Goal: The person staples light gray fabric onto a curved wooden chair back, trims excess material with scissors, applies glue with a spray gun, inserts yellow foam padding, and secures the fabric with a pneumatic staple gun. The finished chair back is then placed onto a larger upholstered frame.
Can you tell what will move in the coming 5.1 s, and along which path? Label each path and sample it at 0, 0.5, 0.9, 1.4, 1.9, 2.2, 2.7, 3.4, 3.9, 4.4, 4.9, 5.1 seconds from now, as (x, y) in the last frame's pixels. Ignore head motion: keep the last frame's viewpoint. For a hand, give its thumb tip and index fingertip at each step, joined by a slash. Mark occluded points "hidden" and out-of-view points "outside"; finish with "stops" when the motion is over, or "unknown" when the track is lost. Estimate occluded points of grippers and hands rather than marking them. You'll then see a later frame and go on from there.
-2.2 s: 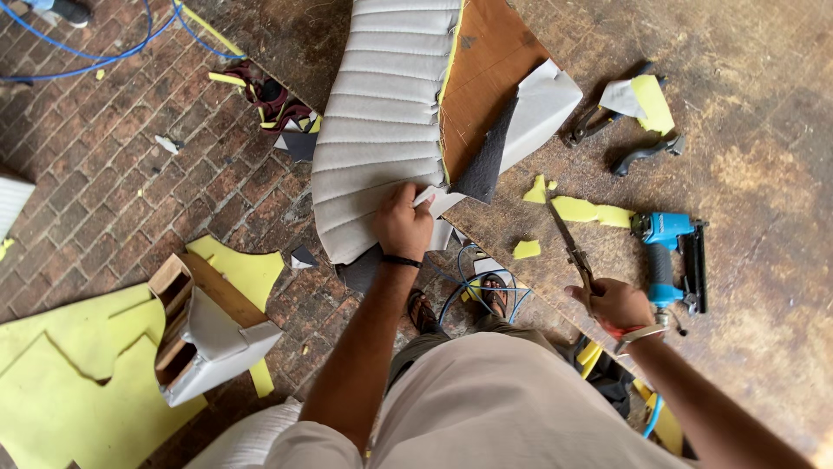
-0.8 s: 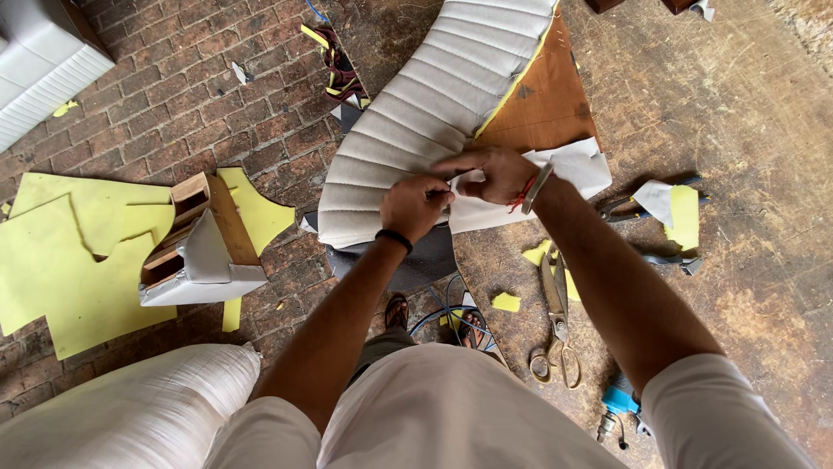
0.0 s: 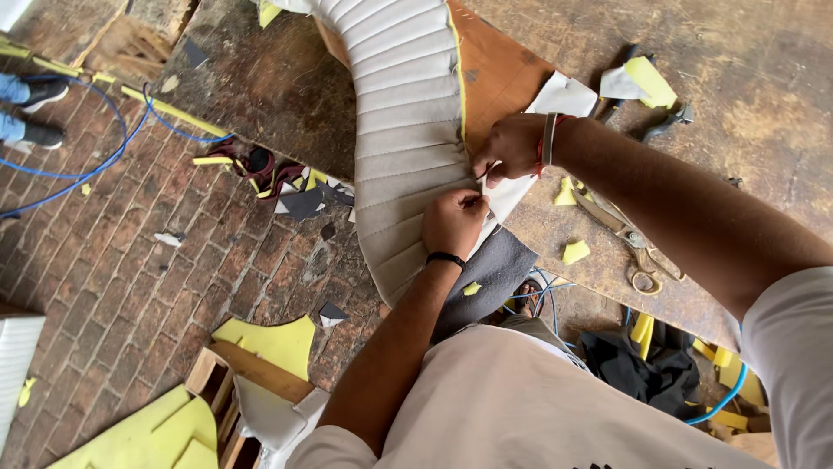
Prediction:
curved wooden chair back with gray ribbed upholstery: (442, 130) (464, 125) (468, 118) (479, 125) (474, 139) (473, 138) (482, 118) (504, 122) (503, 133) (470, 140) (447, 144) (453, 144)
blue pneumatic staple gun: (762, 187) (762, 187) (762, 187) (762, 187) (762, 187) (762, 187) (762, 187) (762, 187) (748, 202) (582, 210) (531, 199) (534, 196)
left hand: (486, 195)/(483, 200) (507, 198)/(499, 196) (511, 179)/(503, 177) (482, 204)/(470, 199) (533, 198)/(513, 203) (523, 191)/(513, 204) (537, 186)/(495, 153) (539, 173)/(521, 178) (530, 176)/(514, 179) (496, 179)/(489, 178) (465, 182)/(466, 182) (462, 184)/(466, 182)
right hand: (489, 189)/(478, 180) (510, 181)/(494, 175) (507, 170)/(500, 157) (512, 171)/(508, 157) (502, 178)/(497, 171) (513, 189)/(503, 179) (508, 174)/(507, 164) (627, 144)/(641, 127) (718, 235)/(766, 196) (575, 239)/(579, 234) (529, 224)/(527, 222) (536, 217)/(537, 219)

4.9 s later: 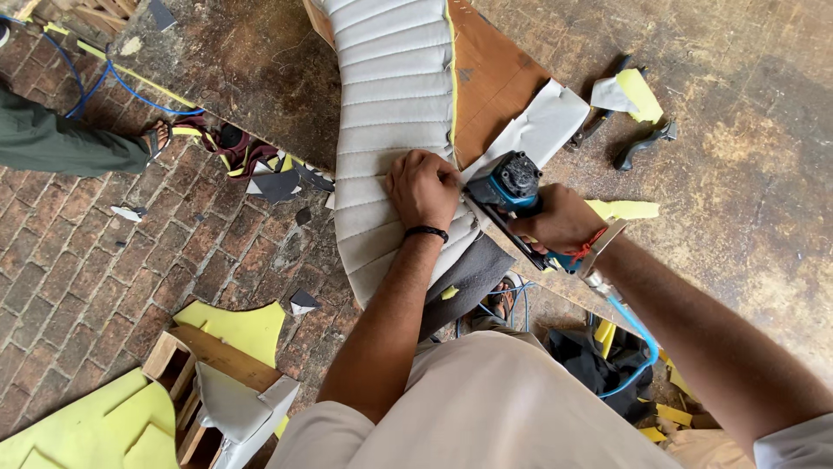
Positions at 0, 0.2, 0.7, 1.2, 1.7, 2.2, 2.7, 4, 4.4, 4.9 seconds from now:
curved wooden chair back with gray ribbed upholstery: (429, 130) (435, 131) (440, 128) (497, 161) (492, 173) (492, 181) (475, 178) (459, 210) (479, 217) (495, 204)
large brass-handled scissors: (652, 263) (652, 263) (652, 263) (652, 263) (654, 267) (647, 253) (520, 229) (574, 240) (597, 246) (607, 255)
blue pneumatic staple gun: (518, 202) (521, 197) (596, 171) (701, 224) (696, 251) stops
trimmed strip of gray fabric: hidden hidden hidden hidden hidden hidden hidden (176, 336) (387, 322) (387, 322)
left hand: (447, 175)/(447, 176) (443, 177)/(448, 176) (434, 178)/(444, 170) (519, 317)/(506, 308) (391, 324)/(388, 316) (484, 258)/(468, 251) (458, 258)/(446, 248) (258, 425)/(245, 431) (478, 313)/(467, 304) (480, 289)/(481, 294)
right hand: (513, 228)/(511, 225) (521, 221)/(521, 222) (581, 202)/(589, 197) (686, 235)/(708, 205) (647, 288)/(654, 266) (648, 269)/(654, 229) (555, 227)/(541, 196) (572, 283)/(594, 275) (617, 292)/(626, 272) (534, 282)/(524, 270)

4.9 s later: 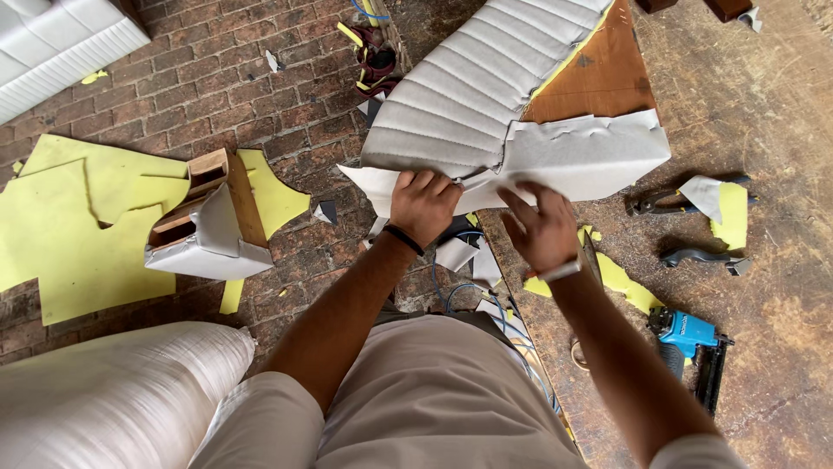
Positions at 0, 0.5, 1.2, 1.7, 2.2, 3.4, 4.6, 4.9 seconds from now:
curved wooden chair back with gray ribbed upholstery: (521, 104) (517, 100) (462, 113) (444, 141) (450, 140) outside outside outside
left hand: (458, 188)/(455, 193) (444, 197)/(451, 193) (352, 186)/(354, 183) (345, 210)/(348, 207) (357, 212)/(344, 205) outside outside outside
right hand: (505, 218)/(504, 193) (492, 183)/(490, 176) (397, 207)/(392, 185) (381, 216)/(372, 209) (406, 211)/(407, 194) (542, 81)/(618, 45) outside outside

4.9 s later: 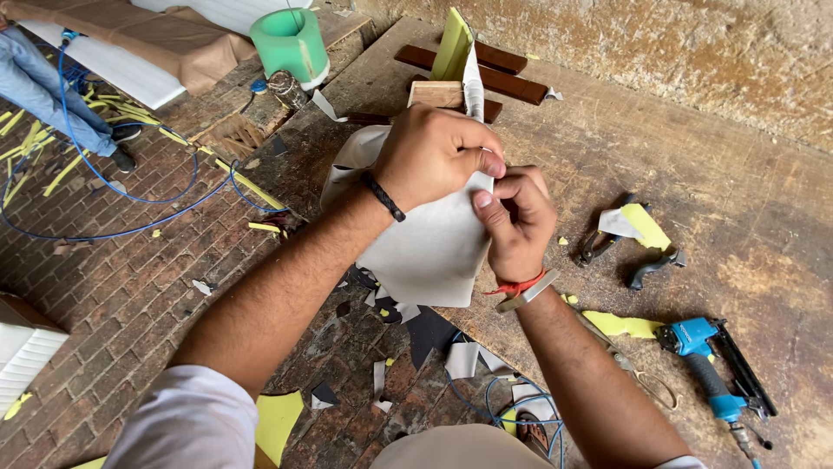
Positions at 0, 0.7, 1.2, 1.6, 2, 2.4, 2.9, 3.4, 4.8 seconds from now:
curved wooden chair back with gray ribbed upholstery: (416, 215) (429, 192) (417, 203) (411, 206) (394, 218) (398, 220) (400, 229) (397, 217) (428, 181)
blue pneumatic staple gun: (713, 365) (701, 337) (632, 157) (606, 160) (599, 174) (586, 181) (528, 190) (562, 182) (679, 350)
left hand: (500, 153)/(499, 155) (499, 144)/(491, 136) (488, 157)/(469, 153) (472, 159)/(472, 159) (441, 187)/(431, 183) (444, 167)/(435, 165) (426, 168)/(429, 164) (384, 104)/(400, 96) (494, 180)/(491, 96)
right hand: (478, 195)/(488, 197) (681, 355)/(726, 327) (614, 193)/(637, 197) (554, 201)/(569, 199) (526, 220)/(561, 232) (512, 225)/(537, 235) (443, 230)/(476, 250) (483, 217)/(505, 236) (470, 214)/(485, 194)

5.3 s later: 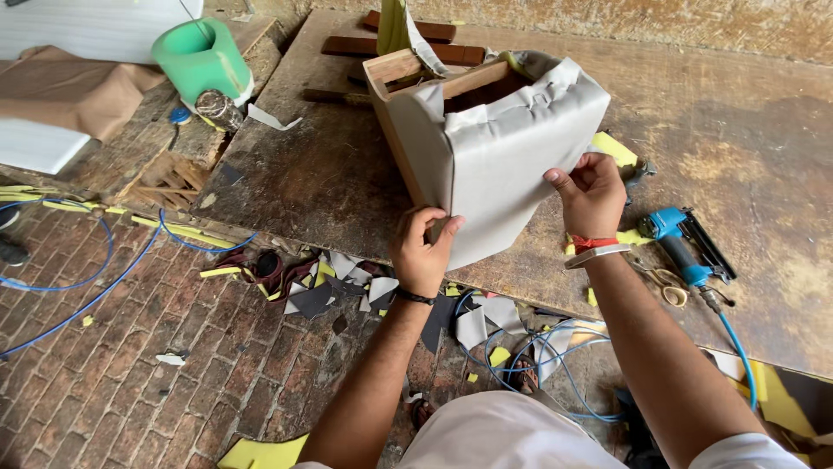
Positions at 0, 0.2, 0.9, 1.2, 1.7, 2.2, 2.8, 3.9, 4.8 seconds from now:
curved wooden chair back with gray ribbed upholstery: (488, 150) (491, 143) (488, 119) (410, 134) (347, 196) (350, 207) (356, 200) (497, 185) (497, 185)
metal glue spray gun: (219, 109) (219, 109) (219, 109) (219, 109) (219, 109) (219, 109) (219, 109) (219, 109) (236, 101)
dark blue air hose: (98, 300) (98, 300) (98, 300) (98, 300) (98, 300) (98, 300) (98, 300) outside outside
left hand: (460, 221)/(441, 215) (463, 216)/(436, 203) (476, 173)/(417, 131) (358, 221)/(301, 223) (308, 310)/(278, 292) (314, 303)/(316, 295) (317, 305)/(307, 304) (145, 237)/(153, 239) (169, 170)/(175, 178)
right hand: (551, 170)/(574, 164) (556, 168)/(571, 167) (543, 156)/(553, 154) (443, 158)/(450, 149) (309, 289)/(304, 287) (320, 302)/(315, 297) (332, 297)/(325, 287) (219, 209)/(230, 201) (227, 119)/(264, 101)

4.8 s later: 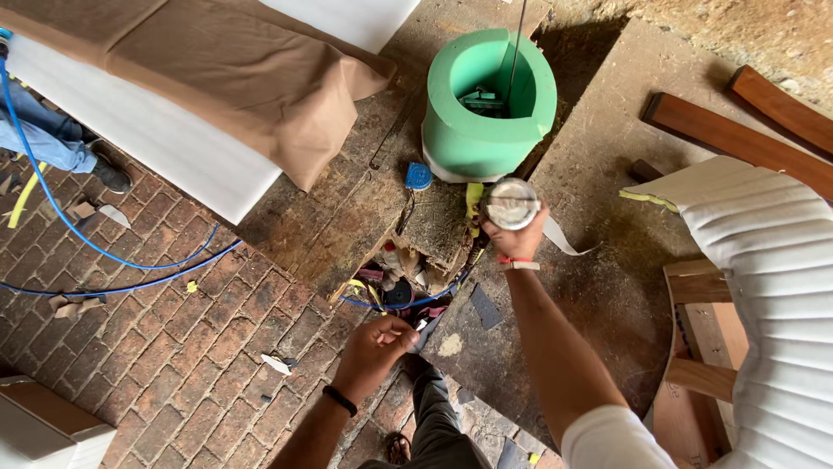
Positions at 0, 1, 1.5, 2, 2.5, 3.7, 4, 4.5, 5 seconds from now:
curved wooden chair back with gray ribbed upholstery: (768, 313) (768, 313) (768, 313) outside outside outside outside outside outside
metal glue spray gun: (510, 208) (514, 379) outside outside outside outside outside outside outside
dark blue air hose: (182, 271) (158, 449) outside outside outside outside outside outside outside
left hand: (413, 335)/(412, 339) (457, 445)/(452, 427) outside outside outside outside outside outside outside
right hand: (478, 218)/(533, 194) outside/(545, 403) outside outside outside outside outside outside outside

